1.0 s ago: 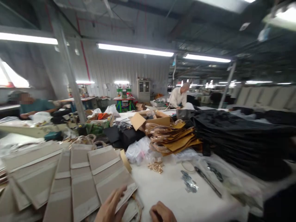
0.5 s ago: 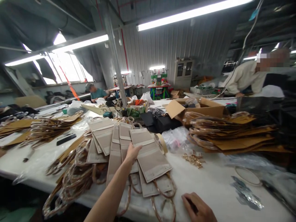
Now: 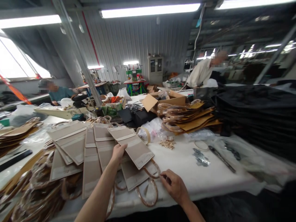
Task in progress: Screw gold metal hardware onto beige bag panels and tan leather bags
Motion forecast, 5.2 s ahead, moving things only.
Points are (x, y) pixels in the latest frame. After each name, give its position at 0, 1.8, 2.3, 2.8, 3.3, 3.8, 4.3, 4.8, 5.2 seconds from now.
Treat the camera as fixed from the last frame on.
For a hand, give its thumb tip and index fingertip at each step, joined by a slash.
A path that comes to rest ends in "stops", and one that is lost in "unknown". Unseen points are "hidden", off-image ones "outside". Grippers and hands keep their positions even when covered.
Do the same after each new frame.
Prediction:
tan leather bag panel with beige lining and handles: (132, 147) (212, 216) (194, 205) (191, 199) (177, 191) (173, 183) (178, 191) (179, 190) (180, 193)
left hand: (127, 144)/(125, 143) outside/(210, 218) (178, 187)/(180, 182) (173, 177)/(168, 178) (157, 165)/(155, 169) (154, 165)/(151, 161) (152, 165)/(152, 162) (153, 161)/(155, 159) (153, 163)/(156, 159)

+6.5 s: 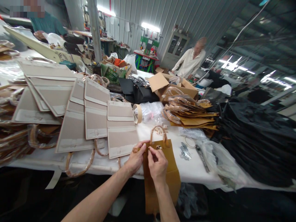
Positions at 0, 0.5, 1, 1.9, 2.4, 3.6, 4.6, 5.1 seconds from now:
tan leather bag panel with beige lining and handles: (162, 175) (166, 174) (162, 168) (161, 175) (160, 179) (157, 179) stops
small gold metal fitting: (148, 148) (148, 144) (145, 152) (146, 152) (146, 154) hidden hidden hidden
small gold metal fitting: hidden hidden hidden (165, 155) (170, 158) (166, 155) (164, 144) (165, 146)
left hand: (147, 144)/(149, 141) (149, 144)/(149, 141) (144, 151)/(147, 146) (145, 150)/(147, 146) (146, 153)/(147, 148) (163, 145)/(162, 146) (155, 147)/(153, 143) (162, 143)/(156, 144)
right hand: (150, 150)/(148, 147) (148, 152)/(147, 145) (176, 133)/(173, 130) (169, 154)/(165, 155) (168, 160)/(168, 154) (169, 156)/(168, 156) (165, 144)/(165, 146) (168, 146)/(167, 144)

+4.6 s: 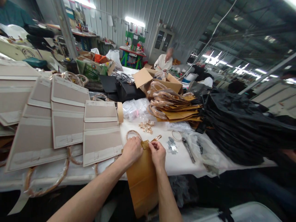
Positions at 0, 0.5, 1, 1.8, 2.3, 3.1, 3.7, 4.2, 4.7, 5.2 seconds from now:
tan leather bag panel with beige lining and handles: (142, 178) (143, 178) (141, 177) (141, 178) (141, 178) (142, 179) (145, 185) (178, 221) (161, 198) (152, 193)
left hand: (140, 147)/(139, 143) (147, 141)/(142, 143) (150, 139)/(146, 146) (149, 140)/(146, 142) (149, 140)/(147, 142) (148, 141)/(148, 141) (153, 143)/(147, 148) (191, 177)/(189, 195) (142, 137)/(155, 145) (136, 155)/(138, 147)
right hand: (150, 142)/(151, 144) (153, 144)/(153, 142) (155, 147)/(153, 143) (153, 148)/(152, 146) (152, 148)/(150, 144) (150, 148)/(146, 142) (177, 162)/(169, 157) unknown

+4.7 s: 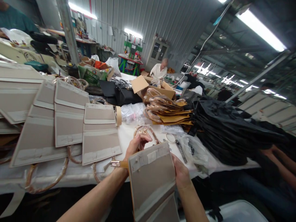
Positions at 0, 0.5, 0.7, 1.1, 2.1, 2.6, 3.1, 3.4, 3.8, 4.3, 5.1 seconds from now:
tan leather bag panel with beige lining and handles: (154, 188) (147, 188) (144, 184) (141, 173) (139, 169) (140, 169) (140, 168) (140, 171) (140, 172) (140, 173) (138, 181)
left hand: (139, 135)/(150, 142) (133, 152)/(135, 146) (134, 156)/(133, 150) (131, 152)/(129, 150) (126, 150)/(126, 147) unknown
right hand: (172, 158)/(163, 151) (158, 156)/(162, 148) (153, 154)/(155, 150) (154, 151)/(156, 148) (180, 142)/(178, 141) (193, 150)/(191, 145) (192, 147)/(190, 146) (178, 146)/(177, 144) (166, 147)/(166, 143) (172, 145)/(169, 142) (163, 144)/(164, 146)

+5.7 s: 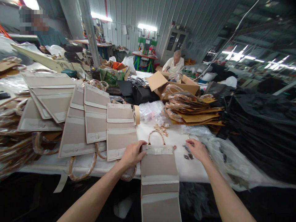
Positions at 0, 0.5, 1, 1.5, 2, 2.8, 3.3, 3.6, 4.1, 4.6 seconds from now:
tan leather bag panel with beige lining and handles: (160, 184) (161, 185) (159, 184) (158, 187) (158, 186) (161, 187) (163, 177) (163, 177) (164, 181) (164, 185)
small silver backing plate: (186, 142) (163, 145) (152, 148) (148, 153) (147, 154) (151, 153) hidden hidden hidden hidden
left hand: (145, 153)/(147, 146) (148, 158)/(148, 151) (148, 155)/(148, 154) (151, 160)/(148, 149) (151, 159)/(147, 149) (149, 158)/(148, 148) (150, 157)/(147, 146) (150, 156)/(147, 146) (150, 157)/(148, 146) (151, 158)/(154, 149)
right hand: (188, 143)/(186, 142) (164, 144)/(164, 143) (152, 146)/(152, 146) (152, 151)/(151, 150) (149, 152)/(147, 151) (152, 154)/(150, 150) (200, 152)/(195, 151) (190, 147)/(189, 145) (190, 145)/(189, 146) (195, 145)/(193, 147)

